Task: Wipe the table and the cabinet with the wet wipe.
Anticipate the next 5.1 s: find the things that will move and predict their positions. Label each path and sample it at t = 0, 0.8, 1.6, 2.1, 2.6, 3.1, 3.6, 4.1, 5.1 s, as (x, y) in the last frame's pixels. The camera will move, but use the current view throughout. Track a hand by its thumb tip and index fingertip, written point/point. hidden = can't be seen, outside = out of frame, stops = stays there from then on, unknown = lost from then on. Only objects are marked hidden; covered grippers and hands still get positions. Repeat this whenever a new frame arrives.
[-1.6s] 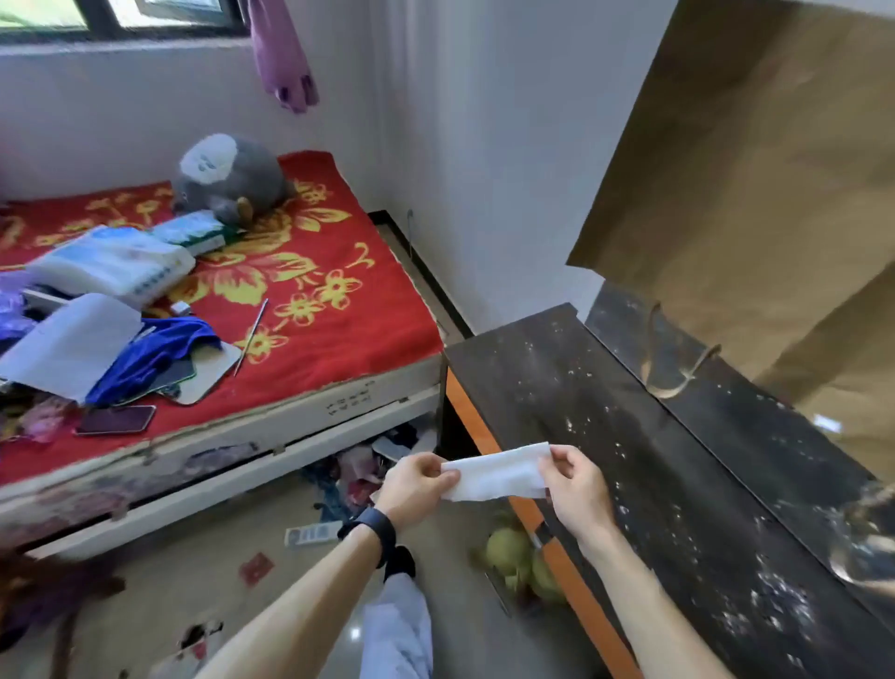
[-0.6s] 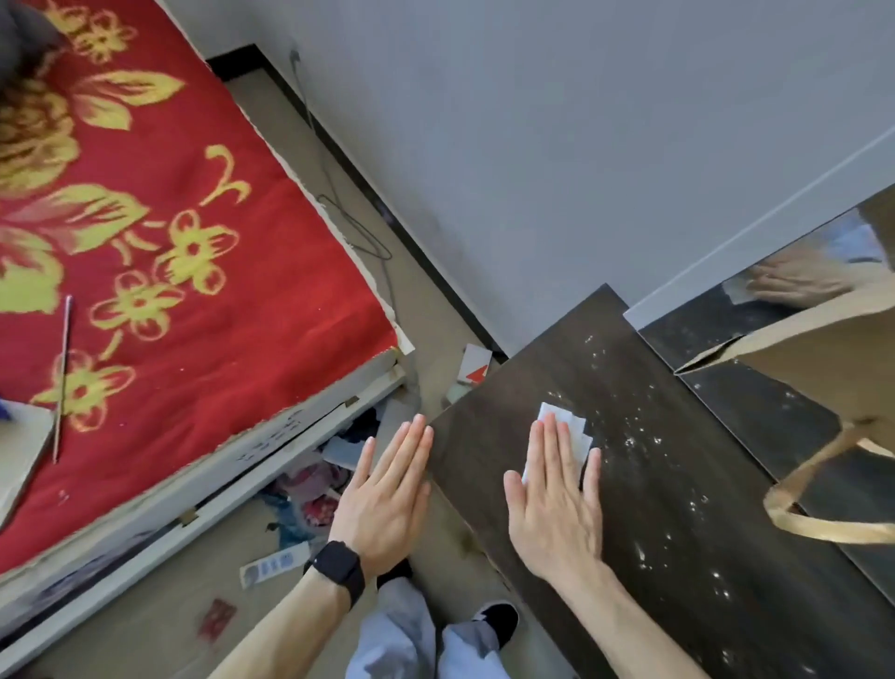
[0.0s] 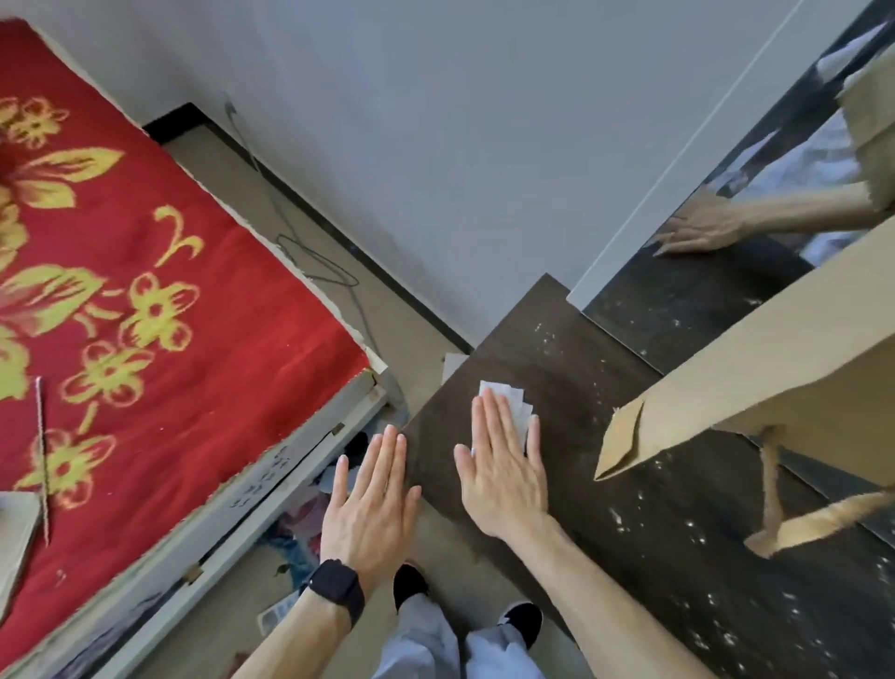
white wet wipe: (506, 407) (506, 338) (652, 395) (603, 382) (619, 418) (694, 496) (668, 547) (441, 403) (781, 578)
left hand: (411, 487)/(395, 447) (472, 452)/(460, 402) (503, 451)/(490, 404) (511, 449)/(496, 404) (474, 465)/(472, 420) (448, 498)/(441, 448) (446, 499)/(440, 447) (389, 497)/(391, 443) (578, 539)/(567, 487)
right hand: (464, 442)/(486, 396) (495, 360)/(502, 341) (601, 393)/(635, 369) (555, 398)/(579, 363) (568, 430)/(599, 400) (639, 505)/(675, 485) (615, 561)/(650, 530) (411, 446)/(414, 398) (712, 579)/(748, 549)

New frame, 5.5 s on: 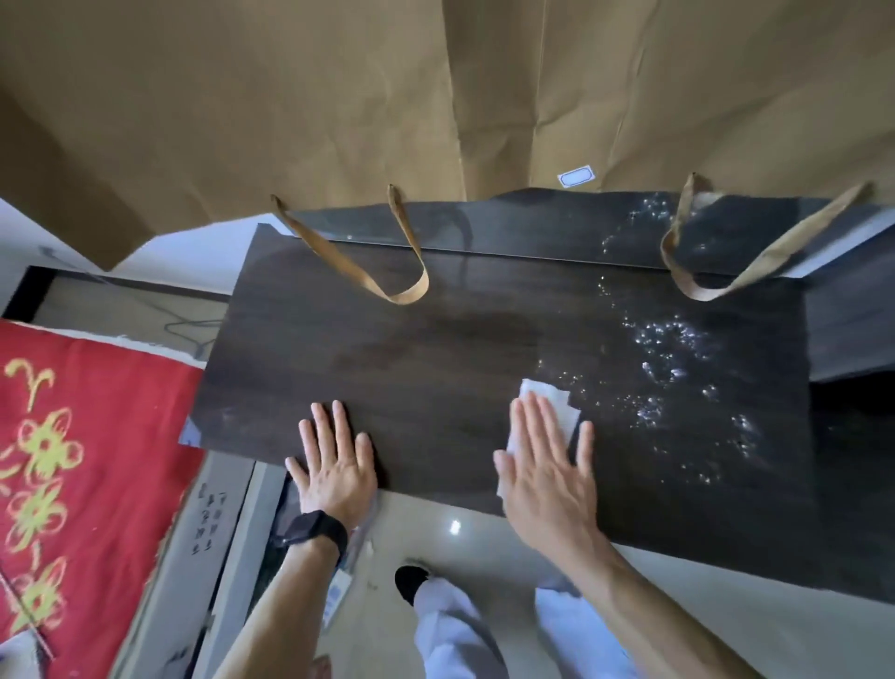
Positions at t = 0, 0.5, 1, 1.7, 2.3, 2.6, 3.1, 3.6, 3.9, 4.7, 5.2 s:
white wet wipe: (551, 409) (489, 418) (463, 339) (558, 280) (699, 297) (583, 278) (796, 296) (783, 326) (761, 336) (651, 316) (606, 388)
left hand: (357, 435)/(332, 400) (358, 432)/(335, 400) (359, 430)/(331, 400) (395, 383)/(354, 355) (463, 384)/(429, 349) (527, 378)/(499, 339) (530, 376)/(502, 337) (532, 379)/(504, 339) (525, 401)/(503, 359) (512, 450)/(492, 408) (506, 455)/(483, 411)
right hand: (510, 451)/(533, 404) (459, 468)/(469, 417) (434, 384)/(447, 340) (523, 304)/(542, 268) (649, 317)/(682, 284) (547, 317)/(562, 273) (718, 322)/(783, 308) (721, 341)/(776, 330) (742, 382)/(740, 336) (594, 342)/(636, 308) (558, 431)/(583, 381)

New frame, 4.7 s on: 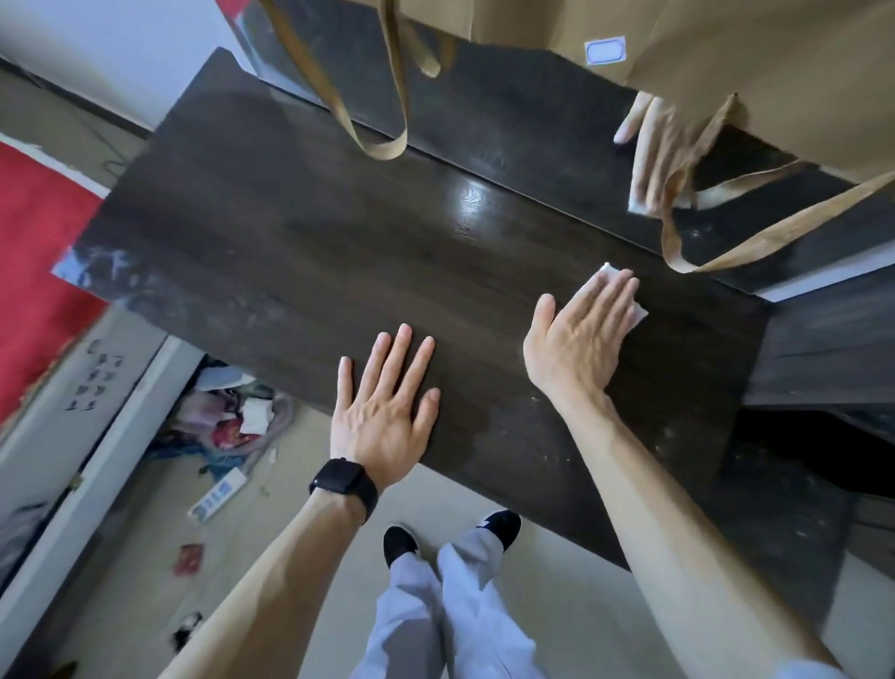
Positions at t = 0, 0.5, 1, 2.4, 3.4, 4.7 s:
white wet wipe: (617, 294) (545, 352) (493, 398) (697, 525) (499, 276) (701, 526)
left hand: (428, 388)/(422, 339) (420, 391)/(411, 339) (385, 397)/(383, 345) (495, 446)/(482, 384) (285, 386)/(276, 338) (653, 494)/(642, 433)
right hand: (551, 303)/(606, 282) (481, 382)/(525, 338) (436, 431)/(472, 385) (611, 502)/(682, 510) (440, 300)/(478, 264) (687, 556)/(699, 519)

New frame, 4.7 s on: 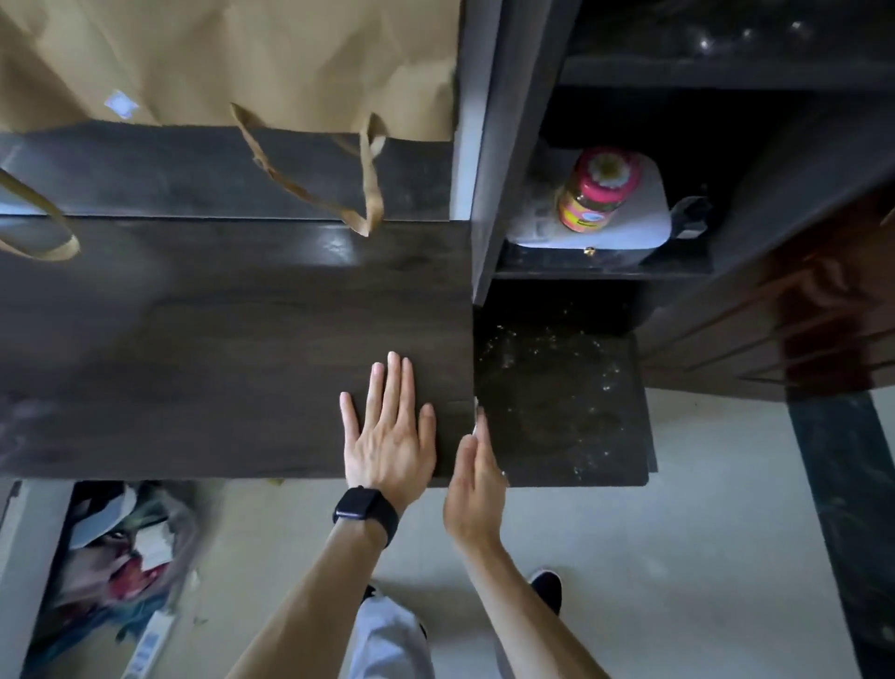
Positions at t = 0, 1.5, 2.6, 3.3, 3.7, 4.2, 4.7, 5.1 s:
white wet wipe: (477, 412) (487, 432) (478, 406) (621, 403) (498, 407) (479, 377) (491, 340) (564, 331)
left hand: (422, 403)/(398, 360) (445, 383)/(407, 349) (445, 384)/(406, 350) (445, 383)/(407, 349) (448, 384)/(408, 350) (467, 385)/(447, 340) stops
right hand: (472, 440)/(477, 407) (495, 446)/(491, 404) (489, 455)/(490, 411) (597, 444)/(620, 417) (504, 460)/(506, 417) (485, 425)/(486, 381) (491, 383)/(498, 345) (536, 365)/(564, 340)

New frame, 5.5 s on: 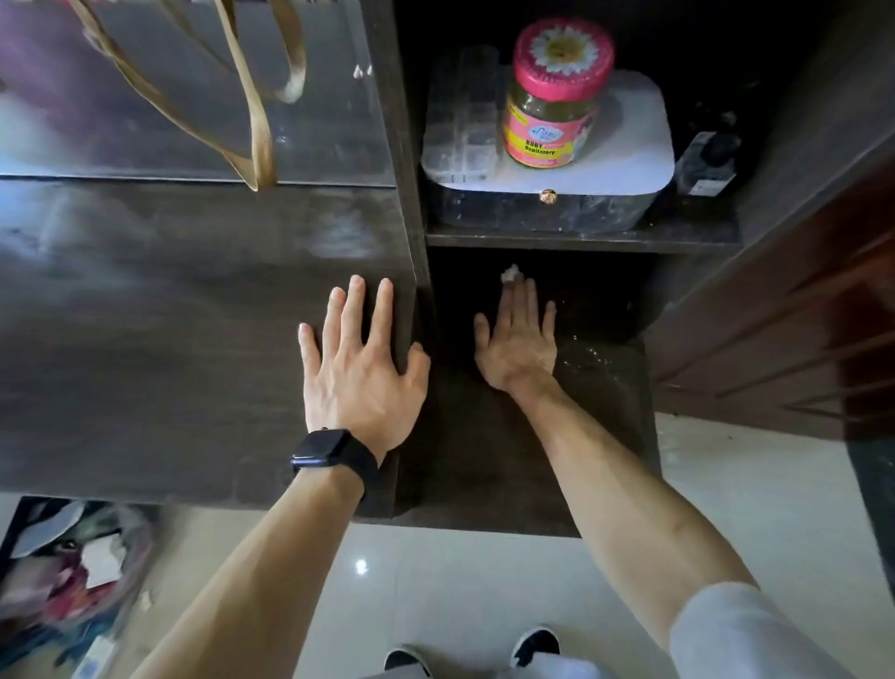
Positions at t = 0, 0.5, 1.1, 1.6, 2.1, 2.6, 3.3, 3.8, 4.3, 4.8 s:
white wet wipe: (510, 274) (598, 400) (653, 454) (442, 377) (432, 343) (434, 341) (647, 354) (632, 364) (637, 461) (524, 428)
left hand: (414, 344)/(380, 280) (415, 346)/(380, 280) (413, 348)/(378, 282) (414, 349)/(380, 280) (413, 344)/(381, 279) (413, 346)/(380, 280) (414, 346)/(383, 281) (415, 345)/(384, 278) (415, 344)/(384, 281) (412, 418)/(384, 347)
right hand: (488, 316)/(518, 285) (529, 424)/(595, 414) (585, 484)/(649, 473) (436, 442)/(452, 387) (431, 410)/(437, 355) (429, 396)/(440, 347) (603, 387)/(646, 368) (595, 402)/(634, 380) (602, 515)/(637, 477) (517, 490)/(536, 441)

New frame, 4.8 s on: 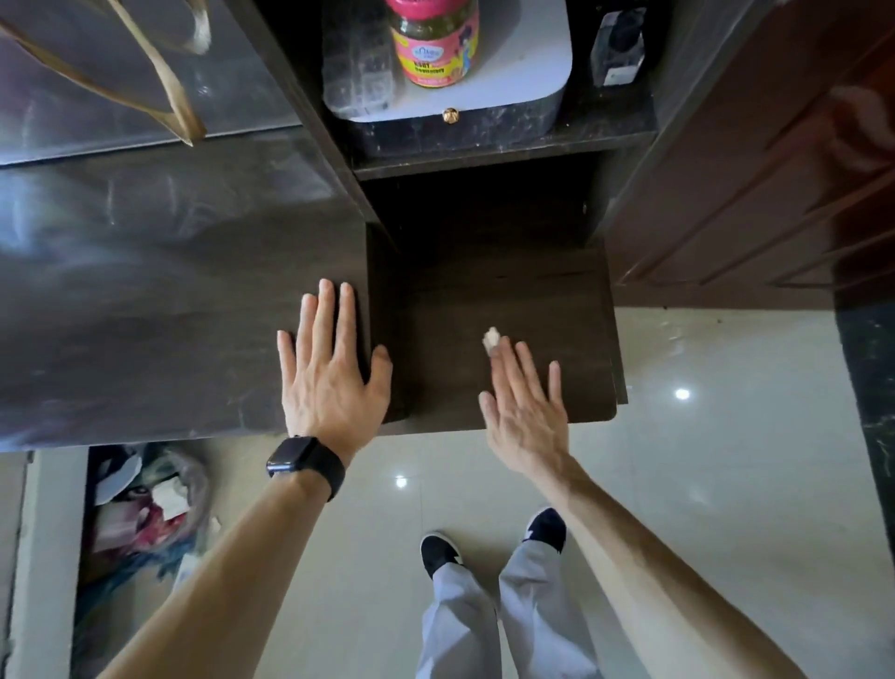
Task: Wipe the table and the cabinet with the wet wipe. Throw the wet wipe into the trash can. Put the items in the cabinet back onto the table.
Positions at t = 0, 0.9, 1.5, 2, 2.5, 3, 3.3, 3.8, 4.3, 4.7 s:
white wet wipe: (491, 339) (595, 411) outside hidden hidden hidden outside outside hidden hidden
left hand: (376, 343)/(339, 284) (371, 357)/(338, 295) outside/(579, 587) outside unknown
right hand: (489, 392)/(503, 349) (602, 478)/(594, 405) outside unknown

